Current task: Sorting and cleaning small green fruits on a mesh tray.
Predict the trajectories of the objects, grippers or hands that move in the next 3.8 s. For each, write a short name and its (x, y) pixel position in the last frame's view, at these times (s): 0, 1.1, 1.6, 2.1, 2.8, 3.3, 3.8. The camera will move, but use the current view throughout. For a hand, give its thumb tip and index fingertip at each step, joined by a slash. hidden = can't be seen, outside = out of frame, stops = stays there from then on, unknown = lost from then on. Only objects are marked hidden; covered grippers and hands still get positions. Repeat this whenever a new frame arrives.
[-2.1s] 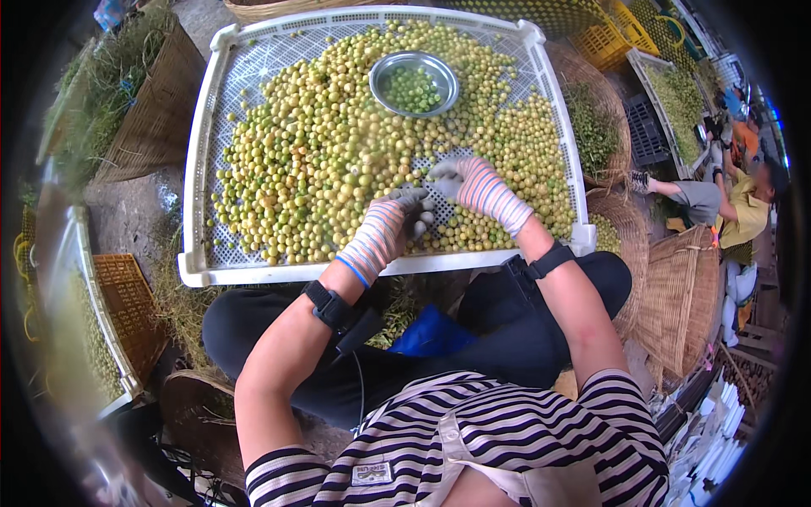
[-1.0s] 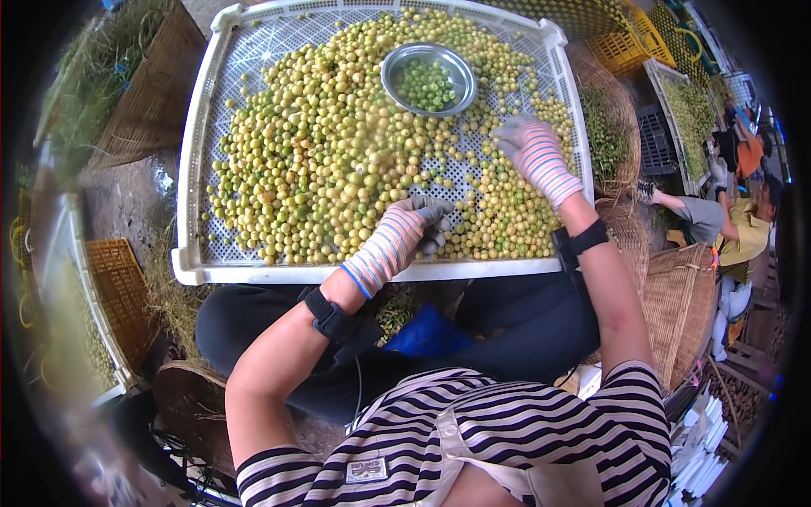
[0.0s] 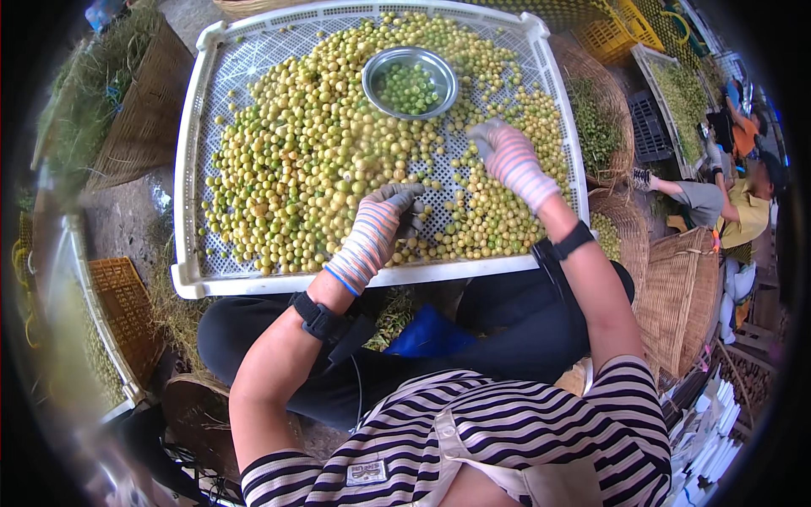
handful of small green fruits: (405, 213) (413, 225) (413, 222) (411, 232) (415, 235) hidden hidden
left hand: (410, 190)/(421, 189) (420, 201)/(431, 205) (409, 190)/(427, 197) (420, 208)/(431, 213) (426, 213)/(435, 212) (451, 213)/(450, 212) (438, 211)/(442, 204)
right hand: (478, 142)/(470, 133) (476, 96)/(472, 88) (460, 136)/(462, 134) (477, 145)/(467, 135) (488, 108)/(490, 108) (458, 212)/(458, 213) (523, 144)/(519, 136)

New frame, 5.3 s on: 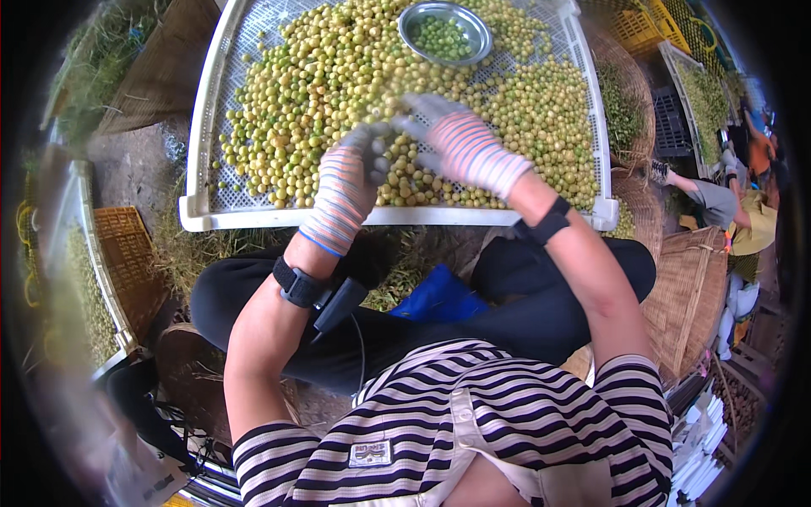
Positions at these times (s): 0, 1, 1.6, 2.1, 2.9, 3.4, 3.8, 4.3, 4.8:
handful of small green fruits: (370, 155) (365, 157) (367, 149) (343, 147) (357, 167) (346, 153) (313, 143) (291, 141) (286, 135)
left hand: (360, 124)/(378, 127) (361, 130)/(379, 130) (360, 117)/(381, 121) (330, 113)/(355, 111) (352, 137)/(370, 138) (330, 120)/(353, 126) (293, 113)/(317, 105) (270, 108)/(294, 99) (262, 104)/(287, 93)
right hand: (428, 159)/(406, 128) (451, 119)/(450, 111) (443, 158)/(450, 156) (431, 185)/(428, 179) (417, 194)/(414, 193) (376, 140)/(360, 121) (500, 169)/(486, 147) (397, 176)/(398, 172) (369, 160)/(374, 157)

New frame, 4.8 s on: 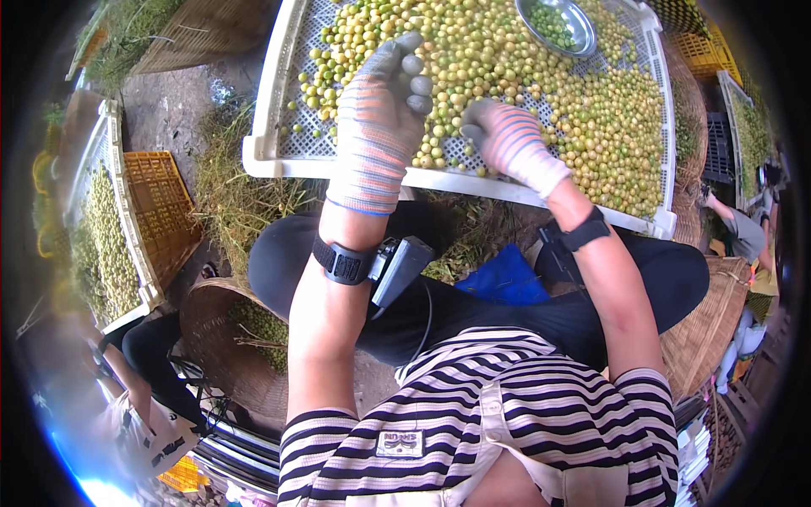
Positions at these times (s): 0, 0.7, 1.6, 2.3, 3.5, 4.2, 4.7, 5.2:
handful of small green fruits: (407, 84) (425, 87) (424, 99) (469, 124) (461, 115) stops
left hand: (386, 44)/(413, 40) (411, 47)/(436, 45) (419, 61)/(438, 61) (474, 96)/(485, 101) (462, 83)/(475, 84) stops
right hand: (471, 128)/(475, 126) (480, 139)/(476, 133) (475, 154)/(476, 149) (519, 209)/(524, 205) (522, 132)/(519, 126) (510, 132)/(515, 125) (526, 127)/(530, 120) (530, 133)/(532, 131)

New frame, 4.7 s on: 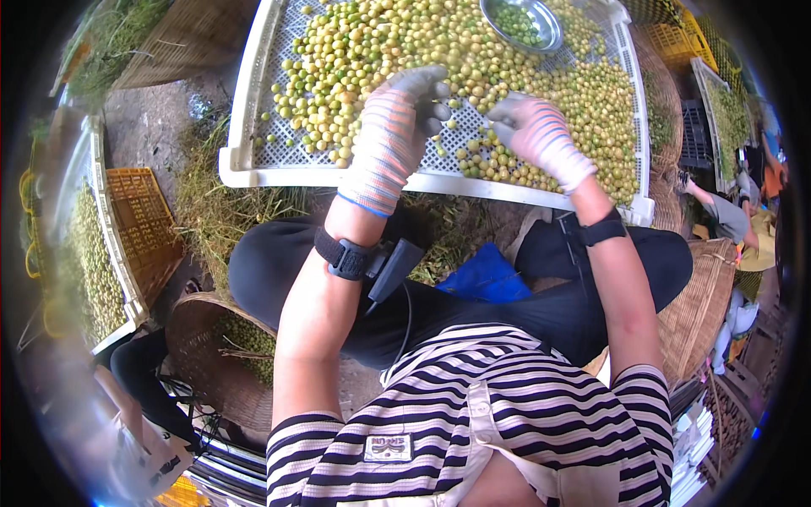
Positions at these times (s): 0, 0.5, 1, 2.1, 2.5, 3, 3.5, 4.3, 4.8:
handful of small green fruits: (428, 106) (428, 110) (430, 110) (421, 100) (420, 101) (407, 97) (434, 111) (481, 156) (436, 111)
left hand: (426, 74)/(441, 75) (427, 79)/(440, 80) (427, 80)/(442, 80) (416, 66)/(434, 64) (413, 70)/(431, 66) (399, 64)/(417, 63) (434, 84)/(447, 84) (489, 128)/(498, 134) (433, 80)/(451, 84)
right hand: (496, 125)/(500, 117) (500, 131)/(503, 129) (494, 129)/(497, 125) (525, 134)/(522, 134) (504, 143)/(493, 122) (553, 167)/(542, 139) (508, 110)/(505, 104) (498, 136)/(495, 131) (473, 85)/(464, 78)

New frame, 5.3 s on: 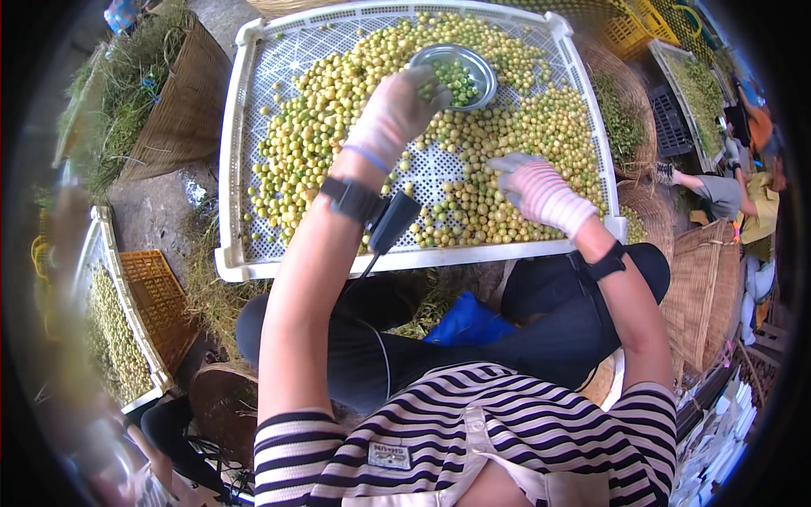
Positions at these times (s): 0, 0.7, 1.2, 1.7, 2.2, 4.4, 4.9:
left hand: (443, 83)/(444, 82) (432, 181)/(436, 173) (463, 191)/(465, 188) (452, 186)/(444, 184) (366, 147)/(375, 149) (386, 154)/(385, 163) (394, 162)/(400, 161)
right hand: (510, 192)/(503, 185) (475, 177)/(471, 174) (511, 186)/(511, 184) (502, 164)/(499, 158) (484, 162)/(483, 162) (442, 124)/(434, 120) (423, 108)/(410, 96)

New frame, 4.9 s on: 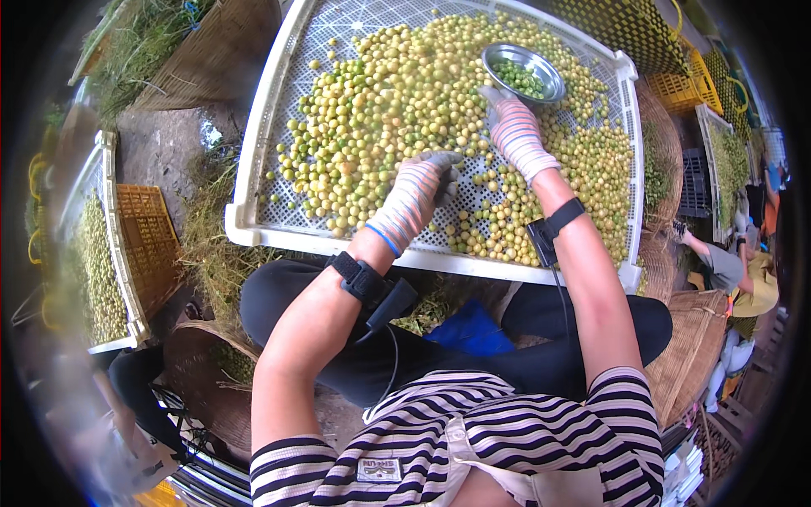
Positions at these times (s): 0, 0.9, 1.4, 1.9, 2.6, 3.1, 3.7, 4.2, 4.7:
left hand: (456, 157)/(461, 157) (435, 151)/(446, 153) (471, 172)/(467, 181) (463, 168)/(458, 183) (451, 163)/(455, 170) (460, 193)/(456, 190) (447, 163)/(447, 170) (423, 165)/(434, 163) (413, 167)/(425, 167)
right hand: (492, 110)/(481, 93) (454, 108)/(462, 101) (471, 159)/(471, 166) (472, 101)/(473, 96) (464, 118)/(466, 119) (469, 229)/(475, 232) (468, 110)/(460, 104) (434, 134)/(434, 134) (443, 142)/(444, 138)

